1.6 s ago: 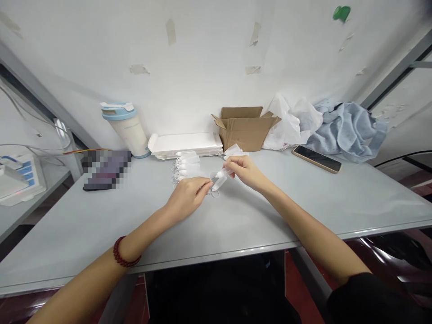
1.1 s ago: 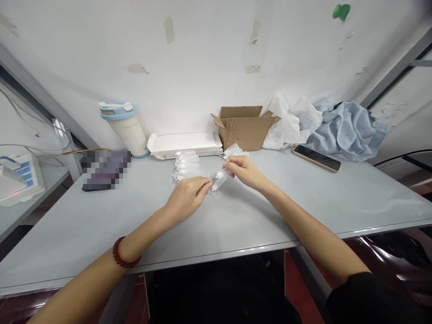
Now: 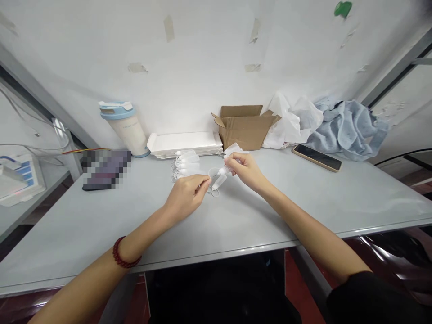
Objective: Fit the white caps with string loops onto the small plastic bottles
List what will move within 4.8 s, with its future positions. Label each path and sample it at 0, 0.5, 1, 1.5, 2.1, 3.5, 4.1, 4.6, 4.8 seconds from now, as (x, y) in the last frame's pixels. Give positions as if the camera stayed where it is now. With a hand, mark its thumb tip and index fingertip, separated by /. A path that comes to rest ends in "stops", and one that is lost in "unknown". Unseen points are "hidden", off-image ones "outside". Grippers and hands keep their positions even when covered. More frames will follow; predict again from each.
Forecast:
small plastic bottle with white cap: (225, 170) (223, 172) (221, 175) (220, 177) (221, 173) (224, 176) (212, 176) (213, 179) (213, 179)
left hand: (208, 181)/(210, 189) (209, 182)/(211, 189) (209, 182)/(211, 191) (208, 184)/(211, 193) (211, 182)/(214, 187) (215, 187)/(219, 186) (201, 181)/(201, 187) (206, 183)/(204, 184) (203, 179)/(202, 181)
right hand: (225, 160)/(229, 169) (224, 162)/(229, 172) (221, 165)/(224, 174) (219, 167)/(220, 176) (221, 163)/(224, 172) (225, 161)/(229, 171) (239, 150)/(237, 150) (248, 164)/(242, 164) (252, 165)/(245, 166)

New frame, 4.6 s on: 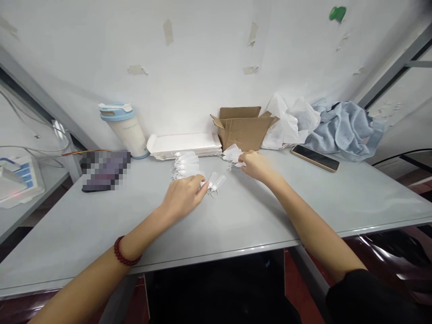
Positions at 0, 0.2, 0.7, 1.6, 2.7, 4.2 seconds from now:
small plastic bottle with white cap: (241, 165) (243, 165) (227, 171) (223, 174) (224, 177) (224, 179)
left hand: (206, 183)/(204, 184) (203, 180)/(202, 182) (205, 180)/(205, 176) (208, 178)/(211, 179) (208, 179)/(212, 181) (212, 181)/(211, 188)
right hand: (247, 165)/(241, 165) (251, 166)/(244, 166) (227, 175)/(224, 174) (222, 176)/(220, 176) (220, 179)/(218, 180) (220, 183)/(216, 181)

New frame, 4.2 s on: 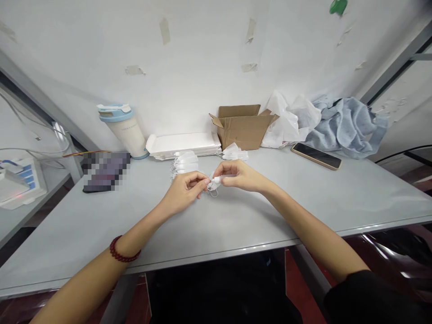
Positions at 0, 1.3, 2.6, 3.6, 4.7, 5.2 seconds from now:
small plastic bottle with white cap: (221, 179) (217, 171) (216, 172) (215, 171) (215, 177) (217, 174)
left hand: (211, 180)/(210, 188) (205, 174)/(203, 183) (205, 174)/(204, 182) (201, 169)/(202, 183) (207, 180)/(204, 192) (208, 178)/(205, 189)
right hand: (219, 182)/(215, 181) (215, 172)/(213, 174) (214, 174)/(213, 176) (214, 173)/(214, 175) (214, 179)/(213, 179) (216, 176)/(215, 177)

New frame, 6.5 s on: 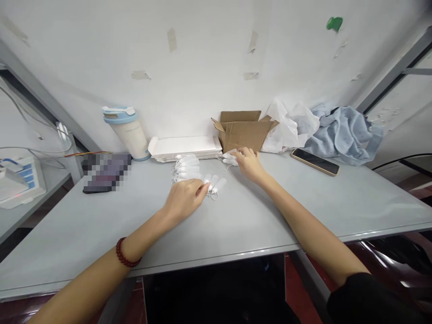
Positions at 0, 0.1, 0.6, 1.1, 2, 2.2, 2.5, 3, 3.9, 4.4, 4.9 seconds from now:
small plastic bottle with white cap: (230, 155) (230, 155) (233, 156) (224, 159) (219, 167) (219, 168) (219, 168) (219, 168) (220, 168) (218, 172) (219, 168)
left hand: (207, 184)/(194, 197) (207, 184)/(195, 197) (206, 184)/(195, 197) (204, 179)/(204, 177) (208, 179)/(207, 184) (208, 178)/(207, 183) (208, 178)/(206, 184) (208, 179)/(207, 184) (209, 180)/(207, 186) (209, 181)/(206, 186) (207, 176)/(206, 182)
right hand: (239, 159)/(230, 155) (239, 159)/(231, 155) (240, 150)/(236, 147) (232, 152)/(230, 152) (226, 158)/(224, 159) (226, 159)/(224, 159) (226, 159)/(223, 160) (226, 159)/(223, 159) (226, 159)/(223, 159) (223, 165)/(222, 164) (225, 161)/(224, 161)

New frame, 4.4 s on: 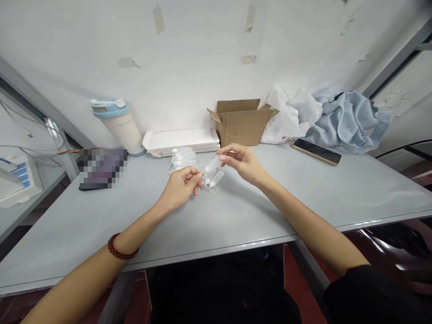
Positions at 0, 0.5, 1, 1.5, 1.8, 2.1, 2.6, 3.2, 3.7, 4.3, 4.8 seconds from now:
right hand: (219, 157)/(218, 156) (221, 154)/(220, 154) (215, 158)/(217, 167) (213, 165)/(213, 171) (212, 167)/(213, 172) (215, 163)/(214, 169) (214, 164)/(214, 170) (213, 166)/(212, 172) (215, 164)/(216, 171) (219, 159)/(221, 167) (215, 163)/(217, 170)

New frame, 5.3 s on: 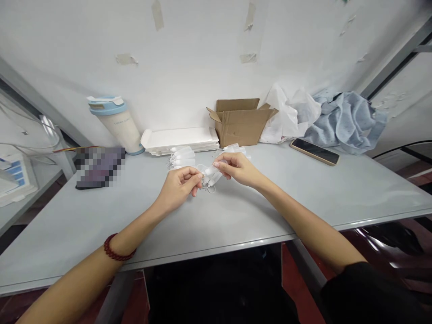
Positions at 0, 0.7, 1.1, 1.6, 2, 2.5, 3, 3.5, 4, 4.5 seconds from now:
small plastic bottle with white cap: (211, 170) (201, 167) (201, 167) (201, 167) hidden hidden hidden hidden hidden hidden
small plastic bottle with white cap: hidden (228, 158) (228, 159) (224, 153) (217, 158) (215, 163) (215, 164) (214, 167) (213, 171) (215, 167)
left hand: (205, 175)/(202, 183) (194, 176)/(190, 182) (194, 176)/(186, 186) (199, 171)/(195, 181) (203, 171)/(201, 168) (203, 172)/(204, 178) (203, 173)/(205, 178) (203, 176)/(206, 182) (202, 178)/(204, 185) (205, 177)/(208, 176)
right hand: (213, 164)/(215, 170) (232, 159)/(233, 158) (230, 163)/(227, 158) (228, 148)/(226, 152) (224, 150)/(222, 155) (220, 154)/(218, 160) (219, 154)/(218, 162) (216, 159)/(218, 167) (213, 164)/(214, 170) (217, 156)/(219, 166)

